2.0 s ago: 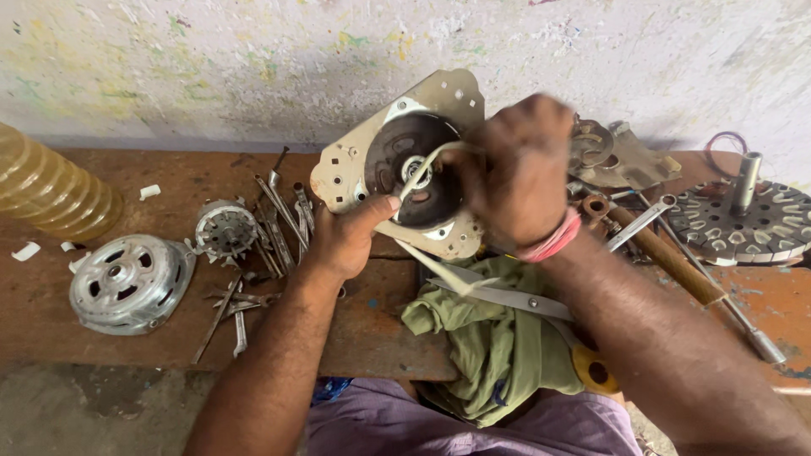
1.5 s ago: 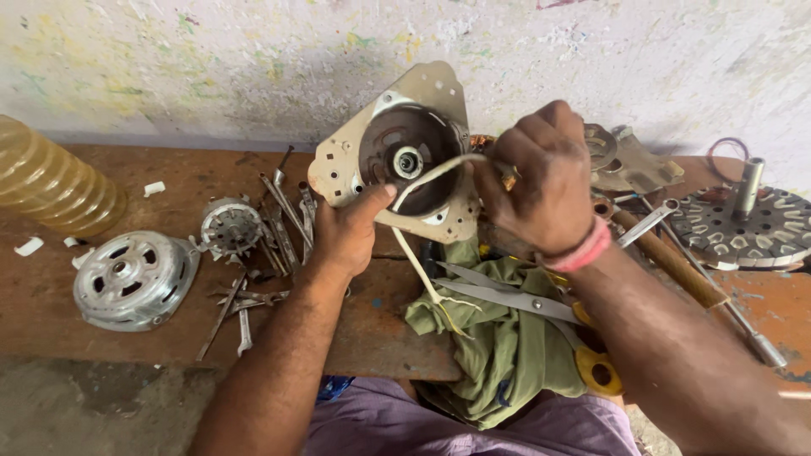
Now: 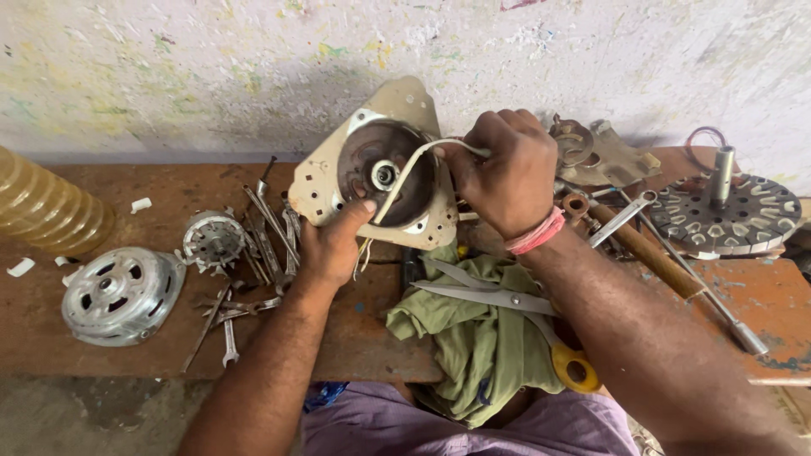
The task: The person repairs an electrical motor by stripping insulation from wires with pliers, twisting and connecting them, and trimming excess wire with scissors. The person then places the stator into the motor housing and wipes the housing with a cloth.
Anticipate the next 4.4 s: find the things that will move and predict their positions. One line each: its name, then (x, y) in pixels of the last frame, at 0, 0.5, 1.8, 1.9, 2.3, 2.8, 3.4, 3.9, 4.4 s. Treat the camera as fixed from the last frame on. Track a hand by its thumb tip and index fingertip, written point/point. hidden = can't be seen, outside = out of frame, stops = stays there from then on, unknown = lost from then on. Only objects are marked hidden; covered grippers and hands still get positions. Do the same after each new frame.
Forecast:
triangular beige motor housing: (381, 172) (299, 152) (555, 85) (559, 84) (554, 87) (531, 119) (495, 164) (498, 164) (502, 153)
copper-wound stator with white cable: hidden (457, 175) (457, 175) (457, 175) (460, 173) (345, 142) (321, 169) (291, 180) (283, 188)
left hand: (362, 205)/(365, 177) (294, 174)/(275, 153) (433, 152)/(408, 163) (445, 170)/(407, 184) (439, 168)/(417, 166) (323, 144)/(310, 147) (306, 164)/(281, 157) (267, 172)/(250, 172) (391, 216)/(391, 184)
right hand: (445, 135)/(477, 149) (572, 103)/(528, 144) (617, 82)/(599, 72) (618, 82)/(607, 68) (609, 85)/(607, 72) (575, 112)/(578, 93) (532, 149)/(539, 129) (533, 149)/(541, 130) (539, 139)/(551, 117)

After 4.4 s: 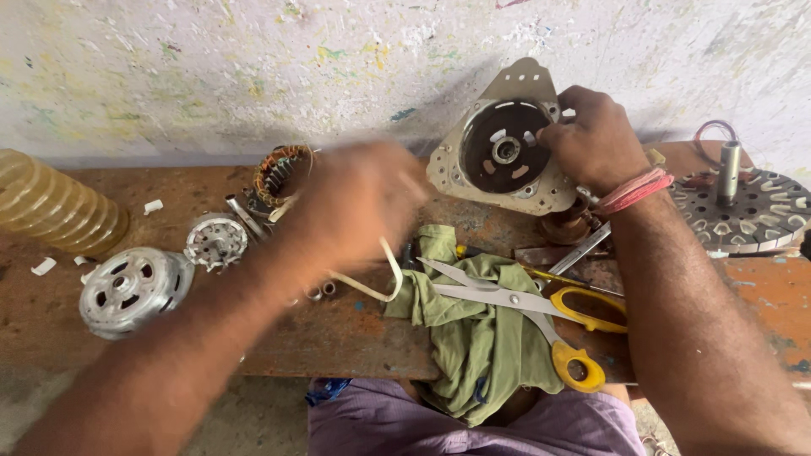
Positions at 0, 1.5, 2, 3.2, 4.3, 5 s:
triangular beige motor housing: (506, 148) (499, 153) (448, 197) (452, 207) stops
green cloth: (475, 332) (497, 345) (495, 352) (493, 351) (486, 350) (487, 341)
yellow-handled scissors: (514, 299) (514, 299) (514, 299) (514, 299) (529, 314) (674, 258)
yellow-handled screwdriver: (532, 271) (539, 268) (532, 275) (596, 251) (609, 214) (609, 214)
left hand: (396, 210)/(396, 180) (487, 324)/(490, 273) (490, 350)/(503, 300) (488, 313)/(487, 289) (471, 285)/(466, 270) (433, 242)/(446, 247)
right hand: (543, 133)/(555, 112) (536, 137)/(544, 112) (480, 178)/(486, 164) (589, 249)/(575, 230) (556, 347)/(542, 306) (681, 275)/(695, 228)

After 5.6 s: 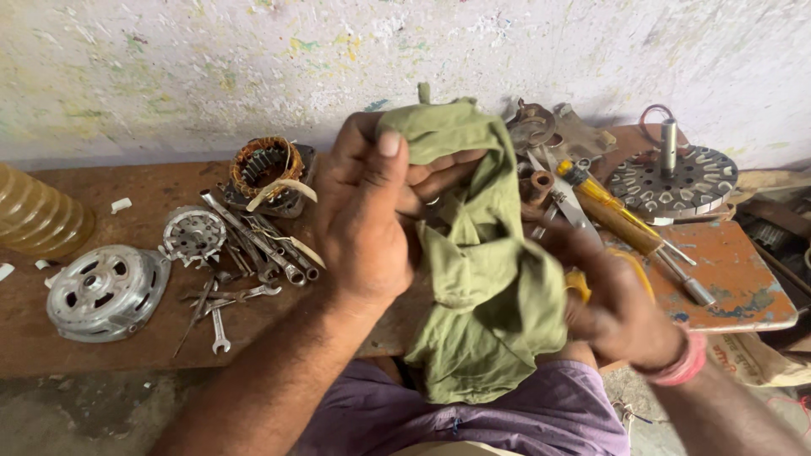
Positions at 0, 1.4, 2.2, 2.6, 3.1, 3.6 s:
green cloth: (479, 260) (595, 270) (576, 285) (573, 285) (571, 286) (580, 287)
yellow-handled scissors: (577, 218) (562, 193) stops
slim black-handled tool: hidden hidden (494, 257) (304, 236) (318, 217) (310, 224)
left hand: (390, 142)/(422, 142) (457, 270)/(459, 253) (481, 258)/(491, 253) (310, 238)/(307, 224) (314, 272)/(322, 259) (288, 281)/(299, 257)
right hand: (554, 288)/(538, 249) (640, 222)/(636, 223) (590, 238)/(592, 236) (587, 239)/(589, 240) (583, 239)/(585, 236) (607, 243)/(605, 239)

